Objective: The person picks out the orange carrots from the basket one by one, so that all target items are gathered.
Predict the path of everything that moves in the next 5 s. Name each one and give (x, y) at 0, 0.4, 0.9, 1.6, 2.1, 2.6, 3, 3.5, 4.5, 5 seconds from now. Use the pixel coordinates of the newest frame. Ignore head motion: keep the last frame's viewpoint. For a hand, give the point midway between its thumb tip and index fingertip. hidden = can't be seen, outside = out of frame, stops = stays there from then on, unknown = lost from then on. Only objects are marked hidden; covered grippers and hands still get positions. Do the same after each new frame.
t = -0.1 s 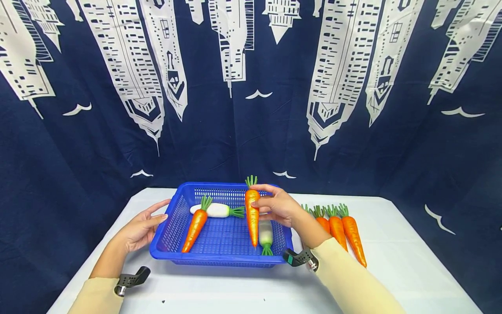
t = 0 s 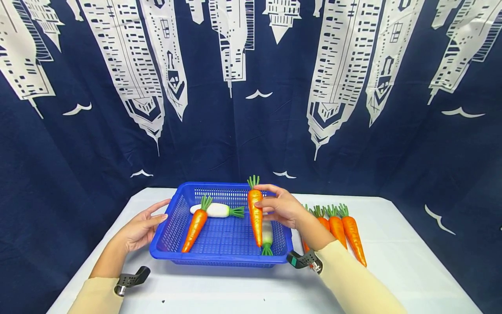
orange carrot with green top: (256, 214) (264, 215) (276, 218) (289, 222) (306, 229) (324, 234) (337, 236) (351, 237) (368, 239) (368, 238)
right hand: (260, 196) (268, 197) (279, 199) (295, 202) (312, 209) (330, 214) (343, 217) (358, 220) (372, 222) (370, 222)

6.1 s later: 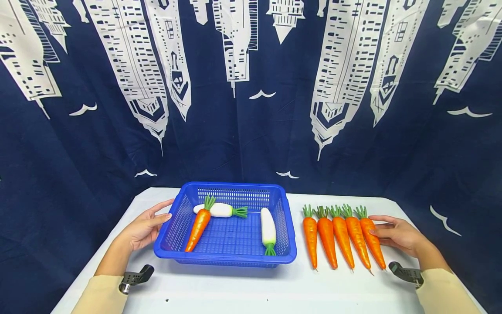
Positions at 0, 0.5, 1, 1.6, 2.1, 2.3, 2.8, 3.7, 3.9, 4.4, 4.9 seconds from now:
right hand: (374, 227) (376, 225) (375, 221) (365, 217) (344, 217) (336, 218) (319, 222) (282, 221) (274, 220) (258, 220) (241, 216)

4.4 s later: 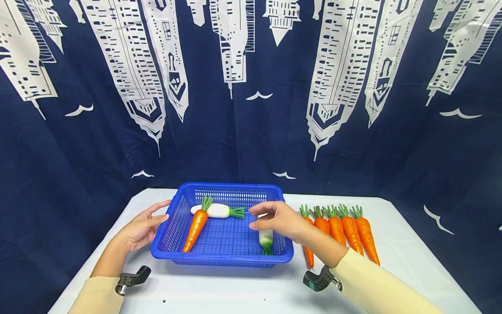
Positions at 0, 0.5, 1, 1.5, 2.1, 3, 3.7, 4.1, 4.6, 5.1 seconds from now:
right hand: (255, 220) (238, 216) (227, 209) (218, 204) (212, 203) (202, 215) (200, 217) (201, 214) (202, 212) (206, 208)

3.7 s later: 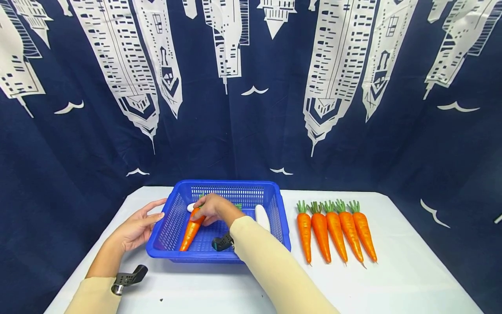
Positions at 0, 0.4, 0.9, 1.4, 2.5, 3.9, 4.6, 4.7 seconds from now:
orange carrot with green top: (193, 226) (192, 224) (195, 224) (199, 221) (214, 217) (238, 217) (257, 222) (260, 224)
right hand: (197, 215) (197, 212) (199, 210) (202, 206) (216, 199) (240, 198) (261, 201) (264, 202)

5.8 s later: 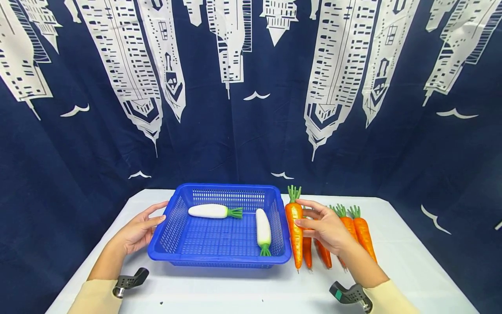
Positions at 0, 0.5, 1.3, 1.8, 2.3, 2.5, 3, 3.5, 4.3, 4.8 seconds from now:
orange carrot with green top: (296, 231) (313, 234) (343, 233) (360, 237) (371, 238) (375, 239) (382, 240) stops
right hand: (301, 211) (318, 214) (349, 214) (366, 216) (374, 220) (377, 221) (385, 224) (382, 225) stops

